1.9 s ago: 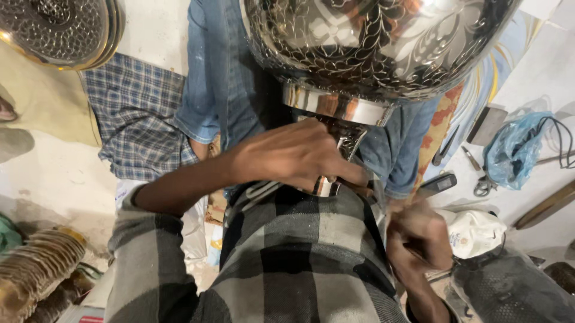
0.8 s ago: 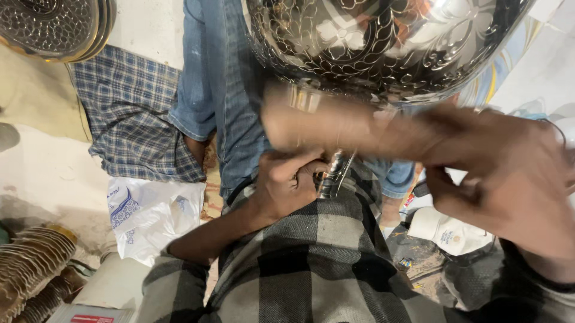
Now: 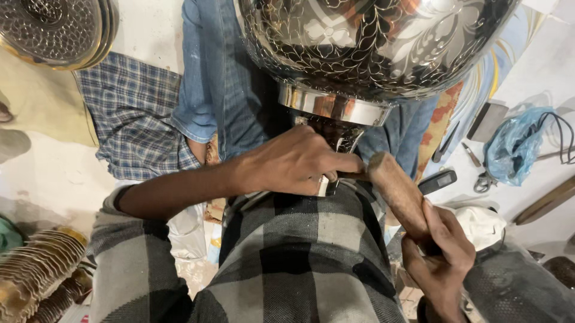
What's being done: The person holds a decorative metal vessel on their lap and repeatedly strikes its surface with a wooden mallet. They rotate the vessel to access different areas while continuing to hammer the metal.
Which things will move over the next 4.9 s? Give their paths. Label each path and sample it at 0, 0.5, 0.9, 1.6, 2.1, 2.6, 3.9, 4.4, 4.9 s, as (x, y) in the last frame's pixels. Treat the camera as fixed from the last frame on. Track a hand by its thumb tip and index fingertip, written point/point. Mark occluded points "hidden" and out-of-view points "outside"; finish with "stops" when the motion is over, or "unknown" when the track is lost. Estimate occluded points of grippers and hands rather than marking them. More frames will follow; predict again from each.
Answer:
wooden mallet stick: (406, 203) (396, 220) (395, 149) (364, 132) (373, 121) (391, 154) (425, 114) (405, 178) (471, 177)
small engraving chisel: (350, 176) (347, 192) (295, 146) (295, 165) (299, 152) (354, 161) (338, 154) (357, 175) (296, 126)
left hand: (337, 175)/(354, 168) (331, 177)/(361, 183) (304, 152)/(302, 136) (298, 156)/(306, 154) (299, 155)/(307, 149) (332, 172)/(355, 154) (320, 164)/(332, 146) (319, 169)/(360, 167) (307, 139)/(306, 118)
right hand: (408, 236)/(427, 204) (396, 234)/(409, 229) (382, 187)/(409, 150) (400, 152)/(344, 125) (424, 144)/(373, 114) (401, 191)/(413, 147) (446, 171)/(446, 141) (414, 205)/(427, 187) (411, 183)/(442, 166)

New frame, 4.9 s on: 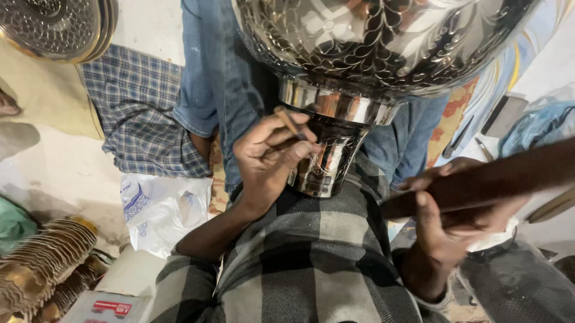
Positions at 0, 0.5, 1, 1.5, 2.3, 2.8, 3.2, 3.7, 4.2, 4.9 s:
wooden mallet stick: (481, 184) (391, 121) (409, 112) (466, 179) (394, 210) (478, 180) (428, 98) (389, 119) (401, 140) (399, 124)
small engraving chisel: (295, 127) (339, 146) (353, 144) (381, 159) (382, 188) (368, 152) (337, 144) (332, 149) hidden hidden
engraved shiny metal vase: (361, 63) (359, 62) (369, 43) (361, 63) (359, 65) (360, 63) (360, 56) (362, 55) (357, 61) (356, 59)
left hand: (307, 142)/(305, 119) (326, 146)/(337, 128) (327, 156)/(347, 131) (346, 159)/(394, 140) (347, 163)/(400, 177) (337, 161)/(366, 140) (325, 155)/(335, 141) (327, 146)/(333, 146) (317, 160)/(326, 138) (321, 154)/(331, 146)
right hand: (416, 188)/(449, 171) (407, 180)/(432, 138) (458, 170)/(447, 123) (425, 208)/(450, 201) (386, 220)/(404, 220) (458, 207)/(501, 173) (472, 154)/(485, 76) (451, 160)/(449, 115) (441, 166)/(428, 134) (428, 147)/(416, 99)

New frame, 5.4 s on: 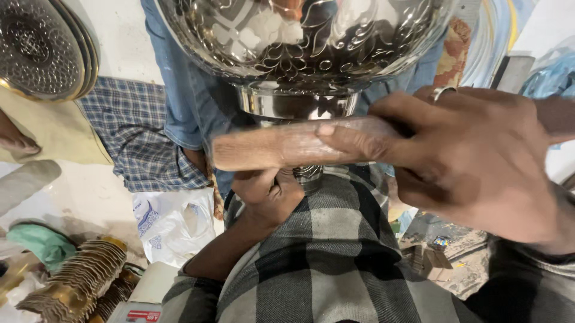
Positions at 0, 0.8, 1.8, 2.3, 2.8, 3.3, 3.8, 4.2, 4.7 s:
wooden mallet stick: (359, 140) (401, 128) (389, 179) (406, 162) (423, 160) (389, 152) (383, 87) (316, 133) (345, 144)
small engraving chisel: hidden (340, 149) (341, 162) (338, 149) (335, 152) (321, 152) (291, 153) (288, 151) (283, 147)
left hand: (286, 162)/(287, 157) (303, 173)/(328, 139) (306, 157)/(340, 157) (291, 158)/(332, 134) (292, 159)/(333, 139) (293, 165)/(328, 138) (282, 156)/(286, 150) (274, 163)/(276, 161) (273, 168)/(279, 163)
right hand: (382, 166)/(353, 138) (430, 178)/(432, 137) (399, 213)/(410, 179) (389, 195)/(411, 169) (408, 192)/(418, 186) (427, 188)/(421, 145) (429, 167)/(405, 106) (390, 167)/(324, 127) (410, 173)/(339, 132)

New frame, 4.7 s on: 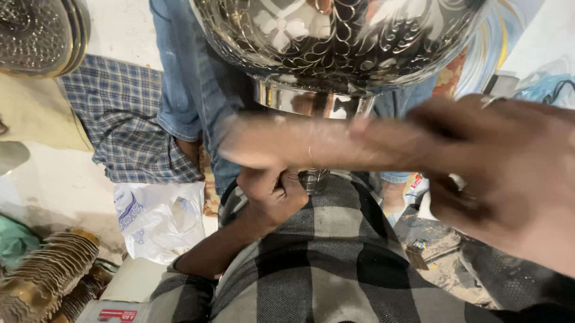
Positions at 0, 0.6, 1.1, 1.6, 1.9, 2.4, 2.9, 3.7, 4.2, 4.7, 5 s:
wooden mallet stick: (368, 145) (392, 100) (377, 111) (390, 129) (388, 118) (404, 133) (457, 144) (412, 163) (430, 159) (408, 152) (475, 177)
small engraving chisel: (303, 145) (300, 140) (313, 142) hidden hidden hidden (369, 139) (365, 143) (363, 147) (355, 135) (364, 150)
engraved shiny metal vase: (331, 58) (328, 57) (334, 43) (330, 54) (335, 44) (329, 54) (336, 54) (338, 53) (329, 56) (335, 56) (328, 55)
left hand: (285, 165)/(293, 161) (305, 148)/(302, 130) (297, 140)/(305, 125) (313, 153)/(316, 135) (308, 149)/(307, 142) (312, 158)/(321, 140) (328, 164)/(369, 125) (324, 136)/(370, 130) (313, 139)/(366, 130) (317, 148)/(356, 125) (321, 141)/(364, 137)
right hand: (429, 178)/(366, 133) (408, 163)/(425, 110) (430, 153)/(433, 107) (430, 157)/(400, 125) (439, 154)/(441, 113) (429, 154)/(417, 131) (442, 186)/(494, 138) (395, 190)/(431, 169) (402, 182)/(436, 156) (423, 192)/(438, 157) (411, 181)/(431, 177)

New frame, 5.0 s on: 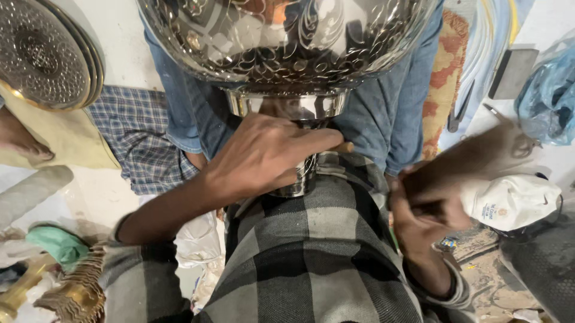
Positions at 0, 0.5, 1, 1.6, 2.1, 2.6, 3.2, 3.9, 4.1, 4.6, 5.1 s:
wooden mallet stick: (463, 166) (381, 155) (355, 104) (308, 119) (302, 109) (293, 117) (270, 125) (353, 100) (387, 129) (423, 184) (380, 168)
small engraving chisel: (338, 148) (316, 145) (283, 141) (261, 141) (242, 140) (261, 147) (274, 143) (289, 138) (312, 150) (326, 161) (314, 154)
engraved shiny metal vase: (287, 58) (287, 61) (282, 44) (284, 52) (280, 51) (289, 53) (296, 51) (279, 57) (287, 57) (293, 56) (286, 58)
left hand: (295, 142)/(335, 135) (293, 142)/(328, 129) (266, 153)/(273, 131) (264, 152)/(269, 144) (251, 151)/(240, 137) (258, 151)/(251, 137) (264, 152)/(262, 156) (267, 150)/(281, 125) (277, 145)/(305, 133) (290, 153)/(326, 150) (281, 159)/(320, 141)
right hand: (397, 175)/(415, 169) (398, 189)/(409, 166) (419, 162)/(396, 102) (385, 157)/(328, 117) (365, 135)/(324, 84) (332, 145)/(290, 107) (339, 171)/(267, 113) (378, 154)/(380, 105) (372, 175)/(396, 130) (380, 197)/(402, 186) (390, 198)/(399, 167)

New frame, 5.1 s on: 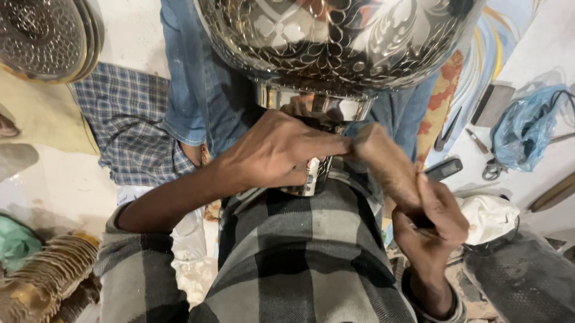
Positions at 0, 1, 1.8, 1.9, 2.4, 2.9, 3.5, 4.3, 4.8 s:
wooden mallet stick: (394, 175) (398, 145) (342, 115) (353, 106) (387, 110) (399, 163) (407, 206) (399, 176) (380, 126)
small engraving chisel: (343, 154) (307, 144) (295, 146) (292, 142) (329, 139) (334, 153) (355, 167) (330, 136) (325, 143)
engraved shiny metal vase: (331, 59) (329, 54) (331, 48) (330, 45) (328, 54) (330, 57) (330, 50) (342, 50) (335, 46)
left hand: (306, 157)/(354, 142) (291, 157)/(307, 126) (284, 145)/(294, 143) (285, 145)/(294, 141) (301, 149)/(325, 129) (312, 160)/(344, 143) (301, 153)/(357, 151) (324, 144)/(339, 115) (315, 153)/(323, 135)
right hand: (399, 204)/(416, 175) (441, 187)/(427, 147) (407, 139)/(340, 98) (417, 151)/(351, 96) (382, 162)/(406, 108) (421, 199)/(433, 167) (395, 221)/(427, 210) (378, 199)/(411, 178) (408, 163)/(411, 127)

